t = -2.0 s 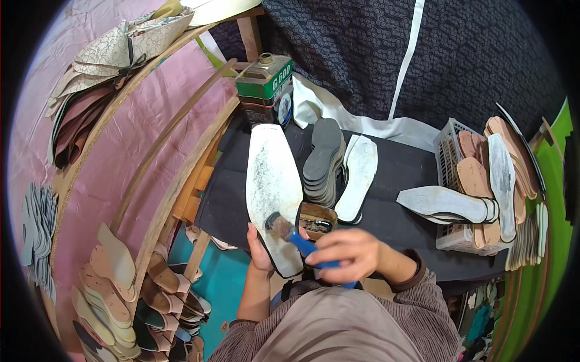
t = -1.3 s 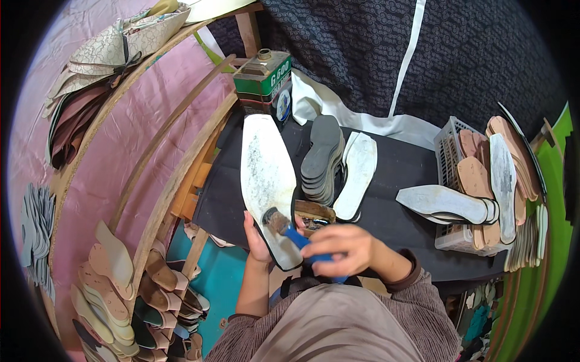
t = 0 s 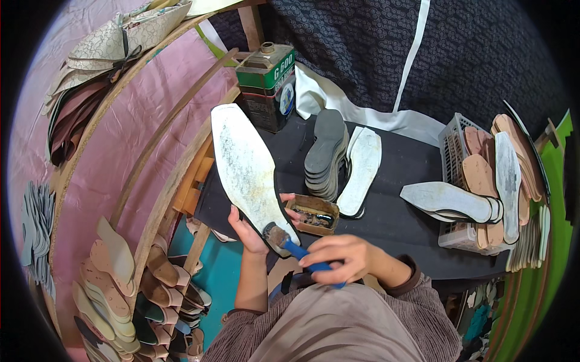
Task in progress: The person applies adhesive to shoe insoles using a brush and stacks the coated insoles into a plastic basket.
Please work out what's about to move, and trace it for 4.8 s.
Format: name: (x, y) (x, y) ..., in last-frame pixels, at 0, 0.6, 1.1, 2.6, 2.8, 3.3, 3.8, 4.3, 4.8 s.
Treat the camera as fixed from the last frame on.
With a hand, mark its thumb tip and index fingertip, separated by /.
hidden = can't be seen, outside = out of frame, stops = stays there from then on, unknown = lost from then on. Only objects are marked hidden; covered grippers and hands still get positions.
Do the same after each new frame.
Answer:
blue-handled glue brush: (303, 255) (306, 263) (324, 239) (335, 200) (318, 232) (355, 161) (312, 255) (320, 221) (323, 220)
white insole with black edge: (251, 178) (243, 172) (239, 180) (285, 181) (275, 179) (291, 188) (241, 182) (241, 183) (297, 191)
left hand: (227, 205)/(273, 182) (220, 201)/(260, 172) (217, 203)/(256, 172) (256, 201)/(304, 193) (243, 200)/(286, 184) (256, 209)/(305, 202) (220, 199)/(254, 176) (224, 201)/(253, 175) (280, 218)/(315, 179)
right hand: (328, 269)/(319, 274) (329, 277)/(321, 282) (346, 257)/(338, 258) (351, 227)/(343, 217) (340, 253)/(326, 247) (371, 187)/(368, 182) (336, 261)/(318, 264) (337, 230)/(322, 218) (370, 247)/(379, 213)

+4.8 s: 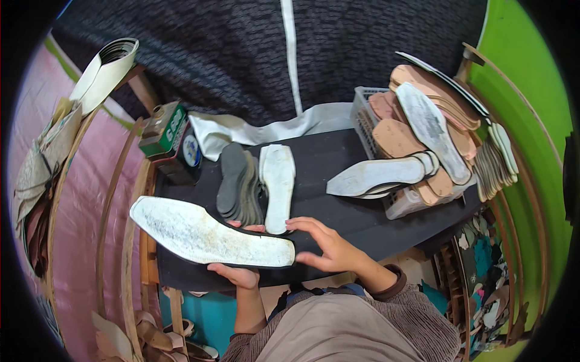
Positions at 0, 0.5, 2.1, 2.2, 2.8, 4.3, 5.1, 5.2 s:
white insole with black edge: (208, 237) (350, 204) (441, 81) stops
left hand: (203, 266)/(222, 220) (346, 247)/(327, 204) (374, 253)/(372, 232) (374, 253)/(372, 232) (369, 253)/(369, 234) (365, 261)/(367, 244) (209, 301)/(222, 286) (199, 298)/(212, 284)
right hand: (298, 259)/(290, 227) (403, 253)/(410, 210) (464, 106)/(464, 83) (465, 105)/(465, 82) (462, 98)/(462, 84) (476, 203)/(476, 199) (288, 236)/(279, 220) (285, 237)/(273, 219)

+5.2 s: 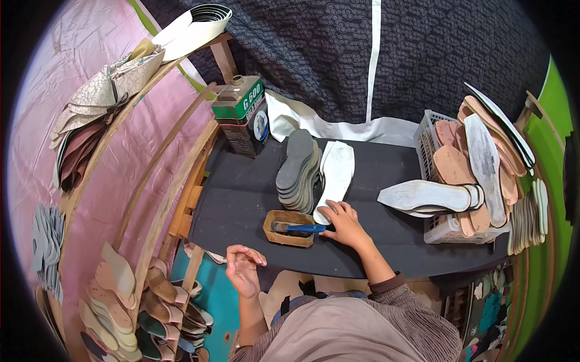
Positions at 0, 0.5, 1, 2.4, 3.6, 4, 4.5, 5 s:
blue-handled glue brush: (300, 228) (300, 228) (300, 228) (288, 230) (291, 201) (291, 190) (277, 215) (285, 210)
white insole with black edge: (336, 181) (335, 178) (342, 163) (218, 220) (270, 213) (273, 215) (262, 215) (261, 211)
left hand: (228, 260)/(246, 251) (227, 248)/(246, 240) (249, 233)/(260, 218) (205, 235)/(238, 217) (249, 234)/(288, 229) (248, 235)/(290, 233) (239, 235)/(282, 232) (233, 230)/(279, 223)
right hand: (326, 230)/(321, 210) (325, 221)/(318, 205) (362, 210)/(346, 199) (294, 236)/(291, 225) (295, 232)/(293, 220) (293, 228)/(290, 219) (289, 237)/(285, 227) (294, 245)/(288, 238)

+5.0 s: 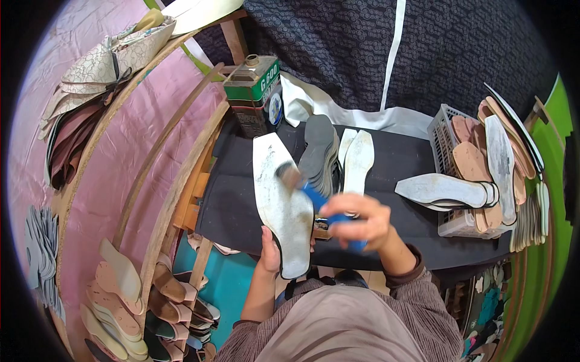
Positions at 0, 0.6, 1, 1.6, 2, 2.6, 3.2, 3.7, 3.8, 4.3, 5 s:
blue-handled glue brush: (321, 204) (328, 204) (318, 228) (325, 222) (313, 248) (308, 266) (313, 270) (316, 236) (316, 261) (334, 218) (357, 244)
white insole with black edge: (284, 203) (281, 201) (277, 200) (266, 198) (257, 195) (232, 198) (222, 203) (278, 195) (271, 196) (301, 204) (308, 201)
left hand: (254, 225)/(301, 216) (249, 221)/(297, 208) (248, 220)/(295, 208) (240, 217)/(288, 203) (232, 215)/(274, 195) (214, 220)/(251, 187) (206, 225)/(236, 187) (248, 217)/(287, 197) (247, 216)/(293, 199) (272, 225)/(322, 216) (279, 225)/(326, 214)
right hand: (332, 242)/(329, 236) (337, 241)/(334, 236) (335, 257)/(330, 253) (336, 256)/(332, 250) (331, 265)/(325, 264) (329, 284)/(323, 276) (337, 275)/(324, 279) (332, 258)/(326, 251) (337, 268)/(323, 269) (344, 241)/(344, 230) (374, 252)/(366, 247)

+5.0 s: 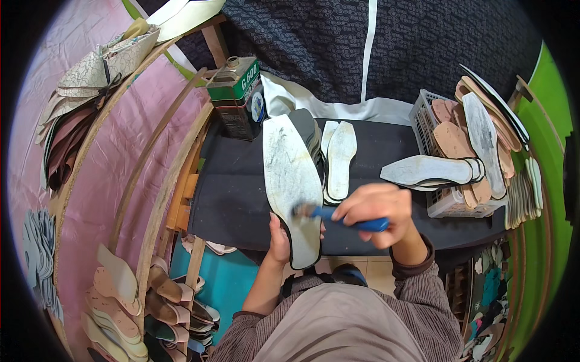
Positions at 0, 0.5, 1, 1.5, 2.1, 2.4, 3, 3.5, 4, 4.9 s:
blue-handled glue brush: (337, 215) (335, 195) (324, 184) (311, 244) (309, 211) stops
white insole with black edge: (294, 187) (292, 190) (267, 185) (212, 193) (234, 194) (244, 186) (405, 174) (511, 85) (497, 97) (499, 100)
left hand: (266, 212)/(312, 200) (265, 212)/(311, 202) (243, 205)/(293, 193) (195, 212)/(222, 177) (216, 213)/(249, 180) (230, 214)/(266, 172) (388, 219)/(382, 173) (420, 221)/(410, 192) (419, 234)/(407, 207) (390, 243)/(384, 217)
right hand: (358, 227)/(348, 220) (356, 205)/(350, 194) (345, 208)/(337, 194) (330, 249)/(323, 243) (329, 225)/(317, 216) (345, 226)/(335, 207) (445, 222)/(461, 178) (526, 118)/(528, 108) (514, 124)/(515, 113) (512, 196)/(521, 184)

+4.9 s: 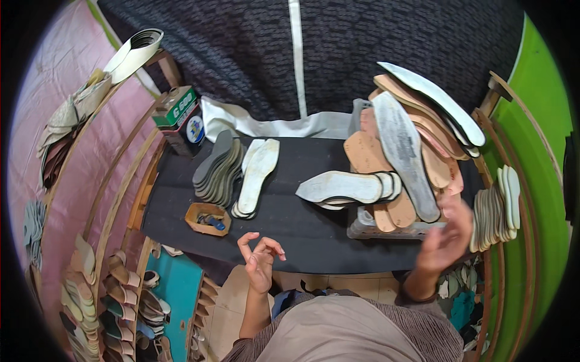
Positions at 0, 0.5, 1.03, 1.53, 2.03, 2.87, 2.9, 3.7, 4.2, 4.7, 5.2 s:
blue-handled glue brush: (211, 221) (211, 221) (211, 221) (211, 221) (211, 221) (203, 217) (203, 216) (147, 194) (147, 206) (155, 240) (163, 226)
white insole with yellowish stains: (258, 175) (258, 175) (260, 166) (178, 167) (139, 229) (143, 230) (143, 230) (159, 220) (166, 223) (168, 218) (162, 222)
left hand: (248, 257)/(255, 232) (178, 259)/(192, 244) (151, 244)/(166, 232) (147, 240)/(158, 214) (131, 241)/(144, 222) (132, 247)/(152, 224) (132, 247)/(153, 224) (141, 237)/(177, 224) (148, 234)/(181, 225) (149, 231)/(182, 225) (144, 234)/(177, 222)
right hand: (428, 221)/(440, 204) (249, 217)/(247, 200) (254, 202)/(256, 186) (220, 218)/(202, 202) (213, 238)/(207, 211) (209, 219)/(207, 211) (209, 219)/(207, 211) (157, 217)/(151, 208) (158, 228)/(153, 221) (168, 249)/(162, 243) (176, 235)/(166, 229)

